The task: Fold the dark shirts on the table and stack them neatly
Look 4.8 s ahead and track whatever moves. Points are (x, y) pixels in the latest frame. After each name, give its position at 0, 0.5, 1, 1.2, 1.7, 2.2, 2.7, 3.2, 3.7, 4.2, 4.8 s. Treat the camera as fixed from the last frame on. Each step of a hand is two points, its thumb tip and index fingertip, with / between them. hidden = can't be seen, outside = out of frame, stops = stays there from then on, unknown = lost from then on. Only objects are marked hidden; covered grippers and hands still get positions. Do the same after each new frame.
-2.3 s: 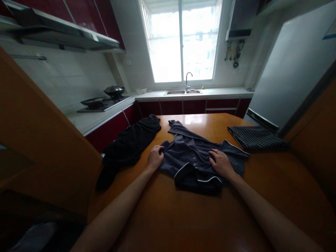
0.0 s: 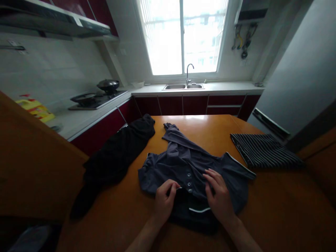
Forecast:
dark gray polo shirt with white trim: (190, 167) (190, 168) (190, 167) (190, 167) (189, 167) (190, 168) (190, 170) (191, 169) (191, 171) (191, 173) (190, 175)
left hand: (175, 183)/(179, 191) (176, 184)/(179, 190) (179, 185)/(183, 184) (179, 188)/(181, 186) (180, 190)/(184, 191) (180, 190)/(184, 190) (170, 228)/(180, 215) (162, 215)/(177, 211) (170, 211)/(175, 211) (168, 226)/(178, 211) (159, 221)/(172, 218)
right hand: (207, 183)/(200, 175) (209, 184)/(200, 177) (207, 184)/(199, 179) (207, 184)/(200, 180) (207, 183)/(200, 180) (209, 184)/(202, 182) (205, 225)/(199, 222) (212, 235)/(202, 222) (213, 222)/(205, 222) (217, 224)/(210, 221) (226, 232)/(216, 232)

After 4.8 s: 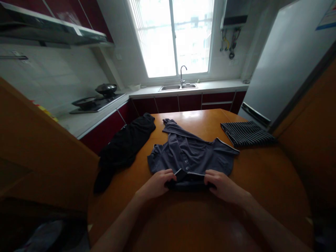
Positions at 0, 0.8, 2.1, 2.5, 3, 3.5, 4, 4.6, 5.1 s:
left hand: (166, 187)/(175, 184) (178, 197)/(177, 196) (172, 183)/(184, 177) (174, 174)/(179, 173) (147, 157)/(150, 156) (155, 165)/(156, 161) (159, 165)/(158, 159) (153, 160)/(156, 158) (140, 155)/(145, 156)
right hand: (216, 188)/(208, 187) (202, 178)/(202, 180) (205, 176)/(200, 175) (203, 178)/(202, 182) (209, 169)/(207, 172) stops

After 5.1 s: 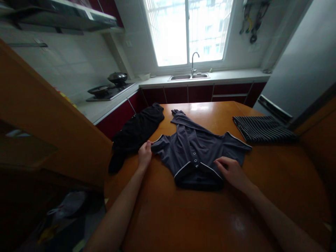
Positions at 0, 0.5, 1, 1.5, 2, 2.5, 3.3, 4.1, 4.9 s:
dark gray polo shirt with white trim: (196, 146) (196, 146) (196, 146) (195, 152) (194, 162) (194, 162) (193, 160) (194, 159) (193, 158)
left hand: (149, 143)/(153, 143) (154, 147)/(156, 140) (177, 191)/(184, 178) (172, 196)/(178, 191) (181, 161)/(184, 160) (181, 162)/(183, 152) (181, 163)/(184, 154) (179, 160)/(174, 149) (167, 144)/(167, 143)
right hand: (217, 163)/(214, 166) (216, 163)/(214, 166) (216, 176)/(214, 179) (217, 190)/(217, 196) (214, 184)/(210, 187) (203, 159)/(200, 161) (175, 130)/(177, 126) (214, 119)/(213, 121) (215, 120)/(214, 120)

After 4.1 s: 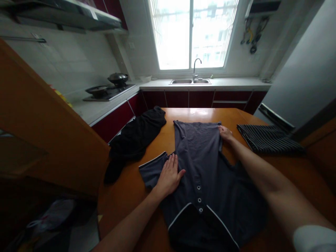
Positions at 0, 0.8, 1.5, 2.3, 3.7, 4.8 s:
dark gray polo shirt with white trim: (198, 168) (196, 167) (196, 167) (196, 168) (194, 162) (196, 155)
left hand: (183, 170)/(177, 156) (170, 152)/(170, 149) (161, 154)/(159, 157) (179, 122)/(179, 125) (171, 117)/(170, 115) (164, 149)/(164, 145)
right hand: (219, 126)/(217, 127) (219, 127)/(218, 127) (219, 126)/(217, 127) (219, 125)/(218, 128) (223, 120)/(220, 125) (263, 161)/(260, 161)

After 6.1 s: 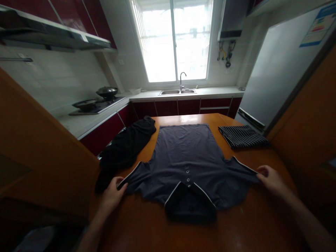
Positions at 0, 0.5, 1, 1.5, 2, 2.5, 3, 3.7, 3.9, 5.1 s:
dark gray polo shirt with white trim: (186, 160) (187, 162) (189, 171) (188, 171) (189, 171) (188, 171) (187, 171) (188, 172) (188, 172) (189, 169)
left hand: (126, 182)/(124, 181) (158, 215)/(169, 204) (162, 243)/(165, 248) (184, 170)/(182, 159) (182, 171)/(181, 160) (187, 154)/(187, 146) (170, 136)/(169, 132) (183, 135)/(183, 131) (187, 137)/(187, 133) (189, 163)/(188, 154)
right hand: (258, 173)/(258, 171) (226, 213)/(217, 203) (236, 239)/(234, 247) (203, 164)/(206, 154) (189, 161)/(189, 151) (188, 149)/(186, 143) (203, 133)/(205, 128) (194, 132)/(195, 127) (189, 136)/(188, 132) (188, 159)/(186, 151)

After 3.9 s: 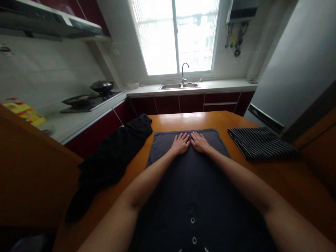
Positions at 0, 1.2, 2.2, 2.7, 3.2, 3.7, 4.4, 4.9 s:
dark gray polo shirt with white trim: (191, 185) (192, 185) (192, 185) (192, 188) (193, 191) (193, 192) (191, 190) (191, 190)
left hand: (190, 142)/(190, 136) (191, 180)/(191, 166) outside/(203, 238) outside outside outside (212, 206)/(217, 189) (215, 204)/(215, 185)
right hand: (192, 141)/(191, 134) (191, 174)/(188, 161) (213, 222)/(203, 206) outside outside outside (230, 219)/(221, 193) (221, 218)/(221, 195)

